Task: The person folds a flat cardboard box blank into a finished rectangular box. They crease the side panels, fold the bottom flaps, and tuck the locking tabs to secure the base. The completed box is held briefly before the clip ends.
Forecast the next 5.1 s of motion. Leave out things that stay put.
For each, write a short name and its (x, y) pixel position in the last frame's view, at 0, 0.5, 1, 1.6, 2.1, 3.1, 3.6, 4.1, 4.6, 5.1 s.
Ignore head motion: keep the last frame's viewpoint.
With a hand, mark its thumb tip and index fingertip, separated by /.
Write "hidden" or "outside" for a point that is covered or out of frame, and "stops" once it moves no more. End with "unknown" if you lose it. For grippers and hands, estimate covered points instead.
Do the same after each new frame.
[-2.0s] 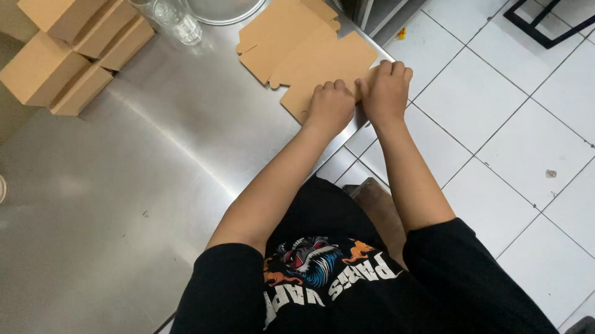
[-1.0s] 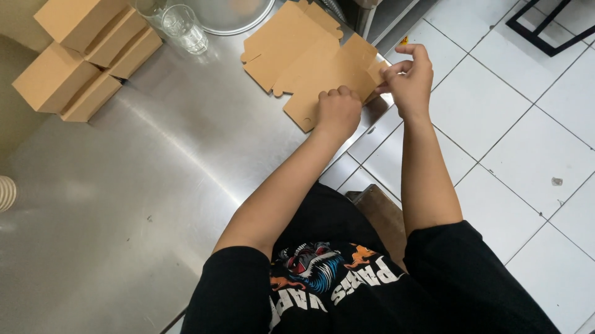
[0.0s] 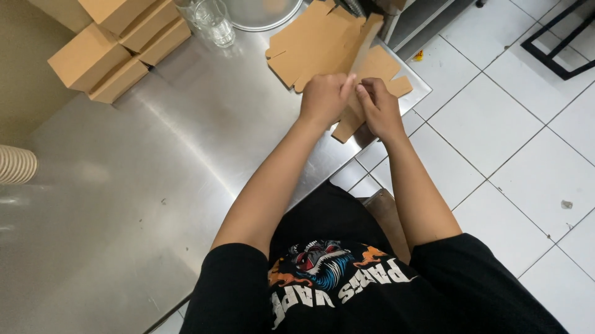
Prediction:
die-cut brown cardboard box blank: (327, 48) (196, 111) (200, 157) (196, 166) (199, 164) (204, 169) (207, 163) (202, 166) (211, 160) (206, 163)
left hand: (353, 78)/(342, 94) (155, 157)/(164, 162) (162, 199)/(166, 209) (155, 205)/(148, 199) (158, 200)/(152, 192) (167, 203)/(159, 192) (214, 178)/(206, 164) (239, 162)/(231, 140) stops
right hand: (359, 86)/(363, 81) (326, 98)/(340, 86) (252, 136)/(258, 103) (234, 164)/(241, 123) (241, 152)/(250, 120) (230, 192)/(238, 155) (244, 155)/(249, 145) (259, 163)/(255, 157) (231, 119)/(232, 111) (256, 155)/(257, 147)

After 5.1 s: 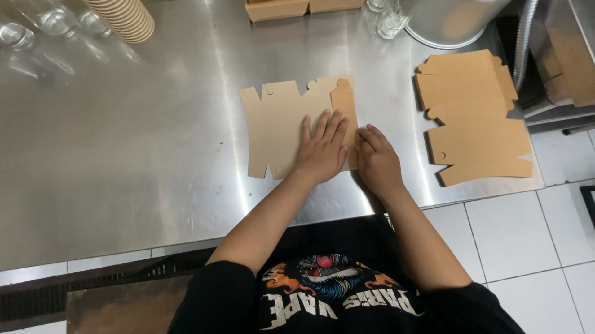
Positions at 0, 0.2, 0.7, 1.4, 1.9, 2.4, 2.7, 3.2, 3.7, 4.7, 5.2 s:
die-cut brown cardboard box blank: (309, 127) (309, 127) (309, 127) (308, 127) (308, 126) (310, 126) (310, 128) (313, 127) (296, 129) (316, 135) (317, 136)
left hand: (346, 145)/(347, 121) (347, 145)/(345, 122) (347, 145)/(346, 122) (347, 145)/(345, 122) (346, 145)/(346, 121) (331, 129)/(327, 107) (318, 146)/(314, 117) (333, 161)/(319, 103) (272, 110)/(266, 77) (339, 156)/(328, 118) (337, 155)/(329, 118)
right hand: (357, 147)/(360, 141) (351, 114)/(353, 105) (357, 147)/(359, 141) (351, 114)/(352, 105) (354, 136)/(355, 131) (340, 109)/(360, 89) (359, 141)/(364, 140) (359, 131)/(360, 135) (304, 171)/(311, 135) (329, 171)/(351, 137) (325, 165)/(351, 133)

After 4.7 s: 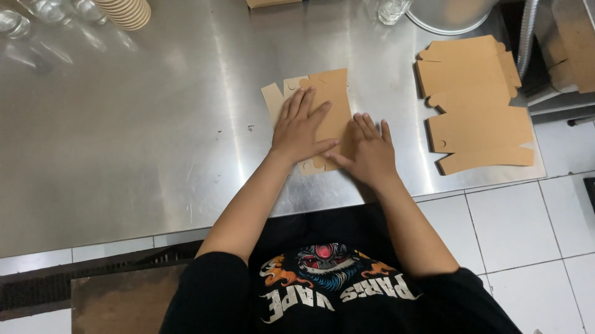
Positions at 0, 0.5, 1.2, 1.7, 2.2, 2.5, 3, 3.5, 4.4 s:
die-cut brown cardboard box blank: (316, 122) (317, 122) (317, 121) (318, 120) (318, 121) (317, 120) (318, 121) (318, 117) (328, 111)
left hand: (339, 142)/(328, 104) (336, 141)/(329, 104) (339, 142)/(330, 104) (340, 141)/(330, 105) (339, 143)/(330, 105) (341, 140)/(329, 105) (316, 116)/(325, 94) (303, 108)/(300, 99) (309, 95)/(323, 90)
right hand: (328, 158)/(351, 123) (325, 151)/(351, 119) (320, 116)/(346, 93) (329, 172)/(356, 139) (324, 118)/(346, 94) (332, 170)/(357, 136) (317, 118)/(344, 90) (325, 165)/(352, 121) (348, 134)/(341, 116)

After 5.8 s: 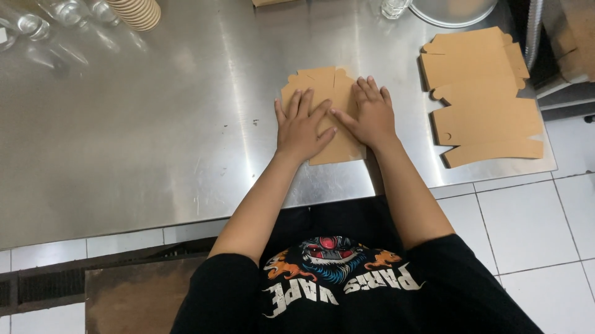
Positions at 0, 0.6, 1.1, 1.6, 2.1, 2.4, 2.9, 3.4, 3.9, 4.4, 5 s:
die-cut brown cardboard box blank: (324, 115) (323, 115) (322, 114) (322, 111) (319, 109) (320, 109) (320, 109) (318, 106) (308, 104) (309, 94) (328, 101)
left hand: (335, 129)/(329, 104) (335, 130)/(330, 105) (334, 128)/(329, 103) (328, 127)/(326, 105) (277, 117)/(271, 101) (277, 123)/(272, 107) (283, 122)/(279, 112) (303, 111)/(297, 103) (291, 147)/(290, 137) (314, 165)/(318, 158) (338, 133)/(341, 127)
right hand: (333, 110)/(355, 86) (331, 117)/(355, 91) (334, 154)/(360, 121) (324, 106)/(350, 82) (325, 154)/(334, 110) (339, 162)/(336, 115) (334, 158)/(362, 102) (346, 127)/(338, 109) (335, 150)/(335, 103) (318, 131)/(310, 104) (352, 166)/(364, 132)

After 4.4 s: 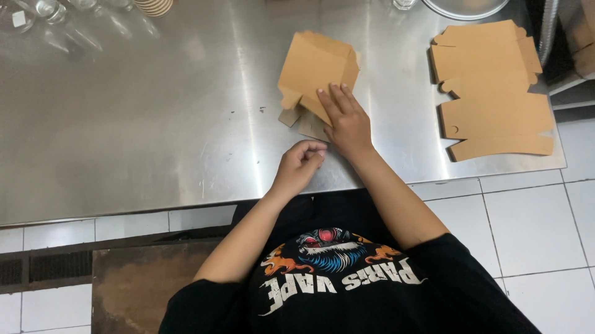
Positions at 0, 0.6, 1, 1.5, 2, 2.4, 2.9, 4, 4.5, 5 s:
die-cut brown cardboard box blank: (319, 83) (338, 91) (327, 130) (311, 117) (315, 102) (312, 92) stops
left hand: (321, 154)/(325, 147) (346, 123)/(349, 117) (310, 146)/(318, 143) (286, 107)/(288, 108) (327, 129)/(328, 100) (355, 110)/(357, 88) stops
right hand: (326, 121)/(319, 93) (359, 155)/(372, 122) (404, 106)/(414, 84) (343, 99)/(354, 66) (373, 96)/(366, 89) (339, 133)/(356, 107) (332, 96)/(363, 72) (336, 81)/(363, 63) (339, 135)/(368, 104) (334, 117)/(364, 87)

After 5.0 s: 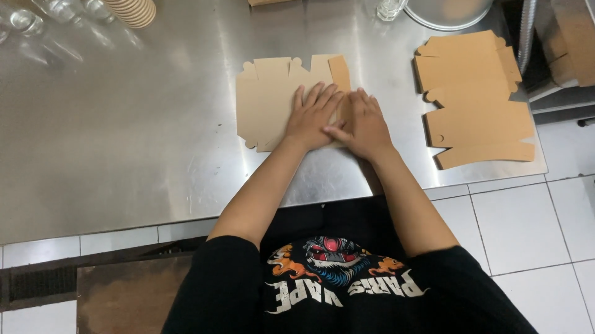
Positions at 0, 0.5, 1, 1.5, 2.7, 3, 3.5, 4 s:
die-cut brown cardboard box blank: (297, 102) (299, 103) (298, 102) (298, 103) (311, 105) (320, 103) (316, 101) (315, 104)
left hand: (342, 123)/(342, 95) (343, 120)/(342, 94) (343, 121)/(342, 95) (339, 124)/(342, 94) (278, 101)/(277, 78) (277, 132)/(277, 111) (297, 146)/(284, 112) (344, 183)/(315, 147)
right hand: (320, 128)/(349, 97) (321, 105)/(349, 80) (320, 153)/(350, 117) (317, 93)/(346, 73) (370, 106)/(374, 81) (383, 99)/(391, 89) (379, 101)/(372, 92) (370, 130)/(383, 116)

